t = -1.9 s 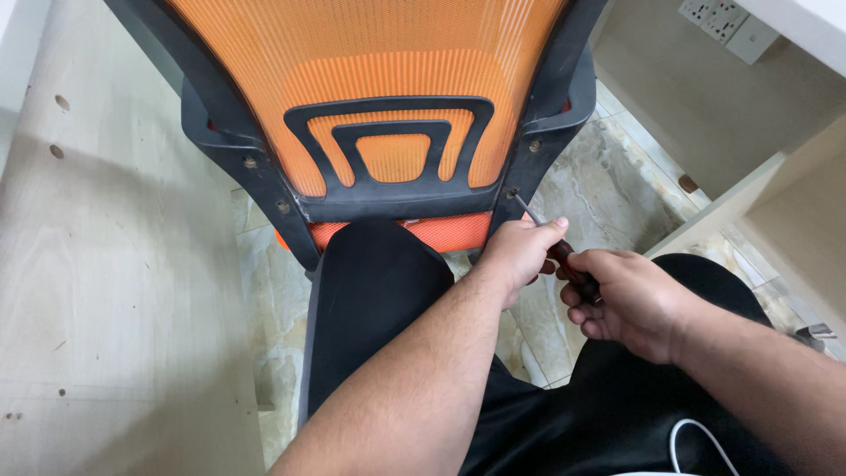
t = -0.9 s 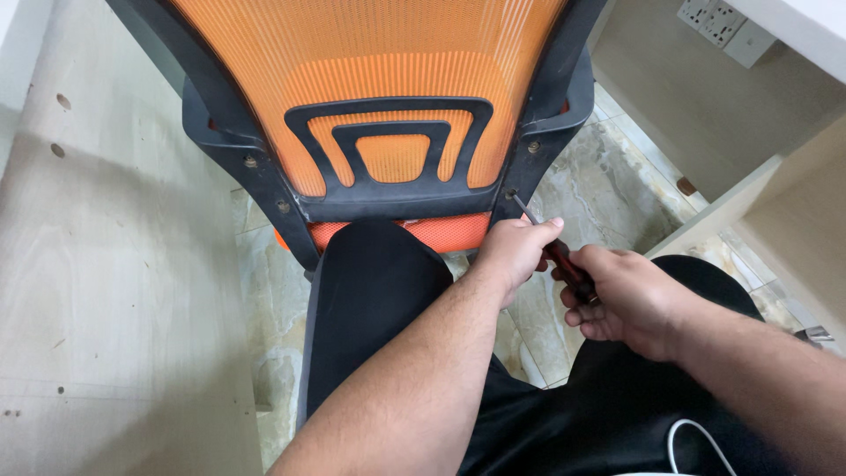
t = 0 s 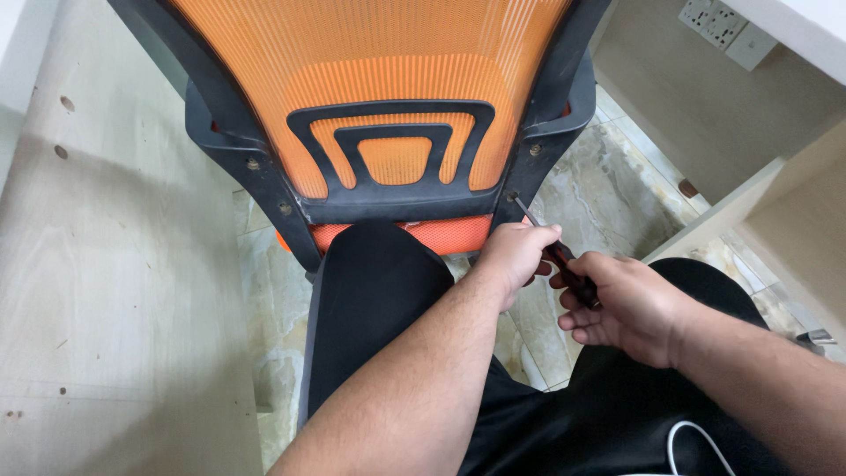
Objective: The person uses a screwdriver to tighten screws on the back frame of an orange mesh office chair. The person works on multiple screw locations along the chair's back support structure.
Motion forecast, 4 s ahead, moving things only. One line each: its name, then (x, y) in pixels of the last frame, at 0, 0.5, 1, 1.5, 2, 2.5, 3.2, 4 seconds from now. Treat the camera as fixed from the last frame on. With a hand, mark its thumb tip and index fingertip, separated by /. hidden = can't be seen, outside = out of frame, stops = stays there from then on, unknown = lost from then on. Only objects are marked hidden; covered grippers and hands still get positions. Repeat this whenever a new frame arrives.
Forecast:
right hand: (572, 265)/(555, 285) (569, 264)/(555, 285) (562, 253)/(554, 281) (567, 260)/(564, 280) (559, 266)/(563, 280) (556, 281)/(567, 279) (571, 264)/(556, 278) (558, 278)/(564, 282)

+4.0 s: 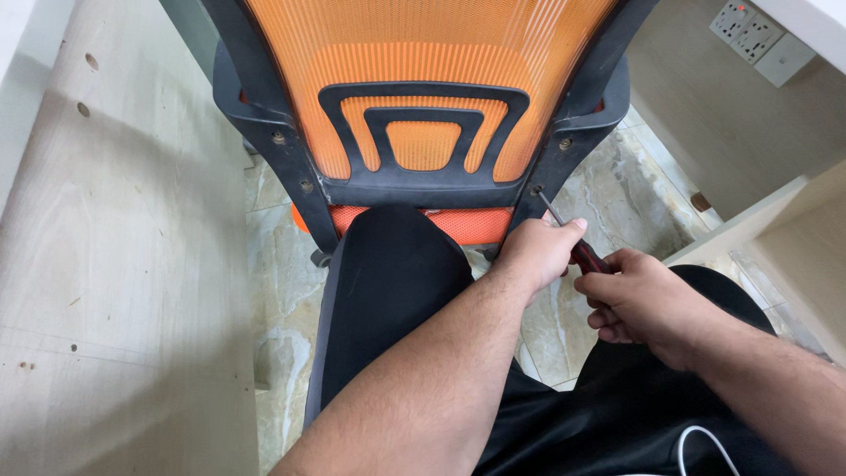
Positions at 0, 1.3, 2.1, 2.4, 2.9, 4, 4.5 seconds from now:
left hand: (582, 224)/(571, 246) (589, 224)/(584, 248) (587, 222)/(566, 246) (592, 227)/(578, 260) (585, 233)/(569, 265) (578, 229)/(580, 253) (582, 228)/(583, 252)
right hand: (579, 280)/(583, 285) (604, 253)/(587, 270) (590, 272)/(587, 284) (593, 263)/(585, 287) (584, 281)/(585, 284) (599, 257)/(581, 277) (598, 259)/(579, 278)

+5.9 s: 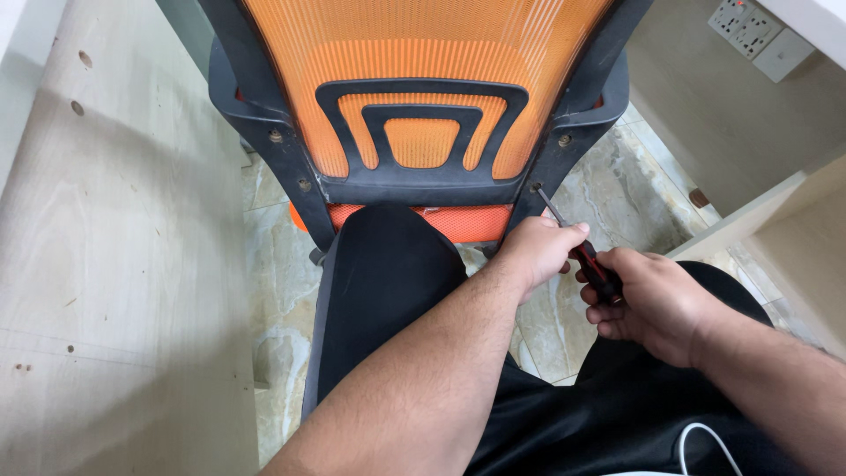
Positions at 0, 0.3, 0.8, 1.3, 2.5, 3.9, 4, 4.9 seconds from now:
right hand: (600, 256)/(583, 277) (588, 265)/(587, 275) (597, 260)/(586, 275) (598, 260)/(583, 278) (586, 267)/(589, 282) (593, 269)/(597, 283) (593, 266)/(594, 283) (586, 274)/(587, 286)

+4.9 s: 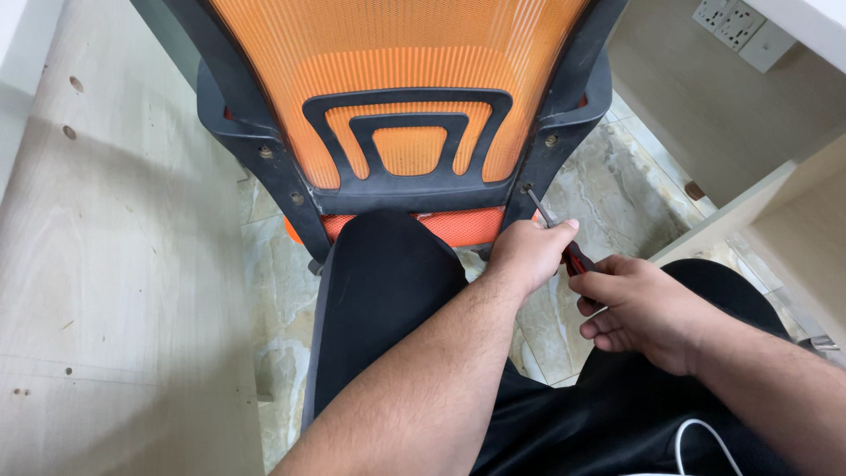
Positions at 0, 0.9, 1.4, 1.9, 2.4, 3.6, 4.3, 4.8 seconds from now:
right hand: (573, 276)/(576, 287) (577, 270)/(582, 282) (578, 273)/(580, 287) (572, 277)/(575, 288) (574, 269)/(575, 279) (587, 256)/(570, 276) (577, 274)/(582, 282) (577, 268)/(577, 276)

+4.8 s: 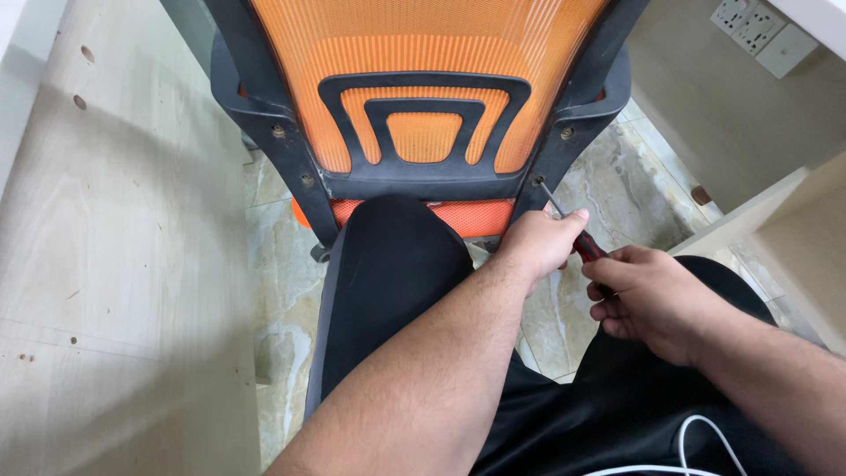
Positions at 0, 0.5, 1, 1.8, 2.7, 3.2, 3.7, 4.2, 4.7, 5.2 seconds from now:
left hand: (585, 215)/(572, 240) (591, 216)/(581, 249) (591, 212)/(580, 244) (593, 214)/(583, 231) (594, 214)/(600, 240) (596, 214)/(595, 234) (592, 213)/(589, 237) (596, 216)/(592, 244) (589, 210)/(586, 240) (583, 217)/(583, 234)
right hand: (589, 265)/(588, 273) (601, 254)/(595, 268) (604, 257)/(594, 271) (622, 248)/(599, 268) (617, 246)/(599, 263) (615, 247)/(591, 265) (609, 249)/(585, 262) stops

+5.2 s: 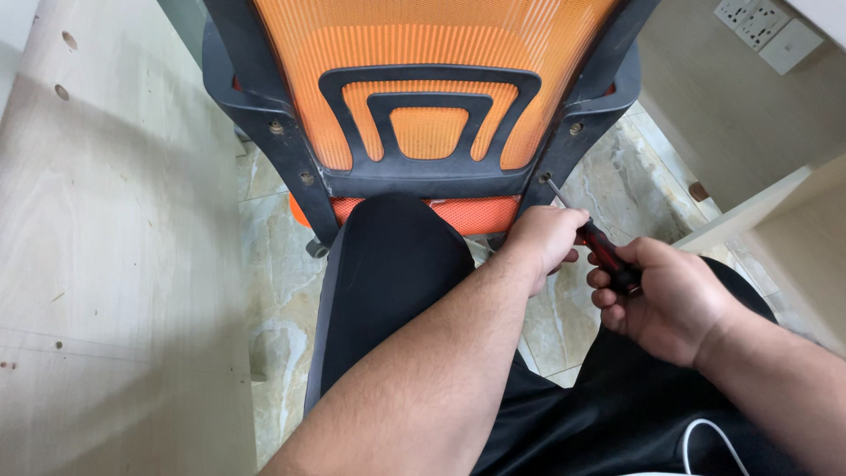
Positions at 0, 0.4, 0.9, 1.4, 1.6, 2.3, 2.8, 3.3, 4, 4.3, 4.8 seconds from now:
red and black screwdriver: (591, 234) (594, 236) (595, 234) (594, 235) (590, 216) (612, 179) (617, 184) (619, 190) (614, 208) (615, 208) (613, 200)
left hand: (588, 211)/(587, 229) (596, 206)/(590, 239) (597, 207)/(606, 242) (599, 208)/(590, 237) (557, 184)/(523, 193) (561, 205)/(511, 191) (547, 199)/(504, 195) (573, 190)/(556, 196) (620, 183)/(619, 209) (615, 188)/(618, 216) (606, 194)/(615, 217)
right hand: (618, 250)/(592, 260) (603, 257)/(598, 268) (609, 247)/(593, 260) (590, 253)/(590, 257) (606, 244)/(603, 249) (621, 219)/(637, 193) (630, 224)/(650, 194) (639, 235)/(657, 206) (636, 214)/(607, 234) (626, 226)/(613, 237) (631, 220)/(610, 239)

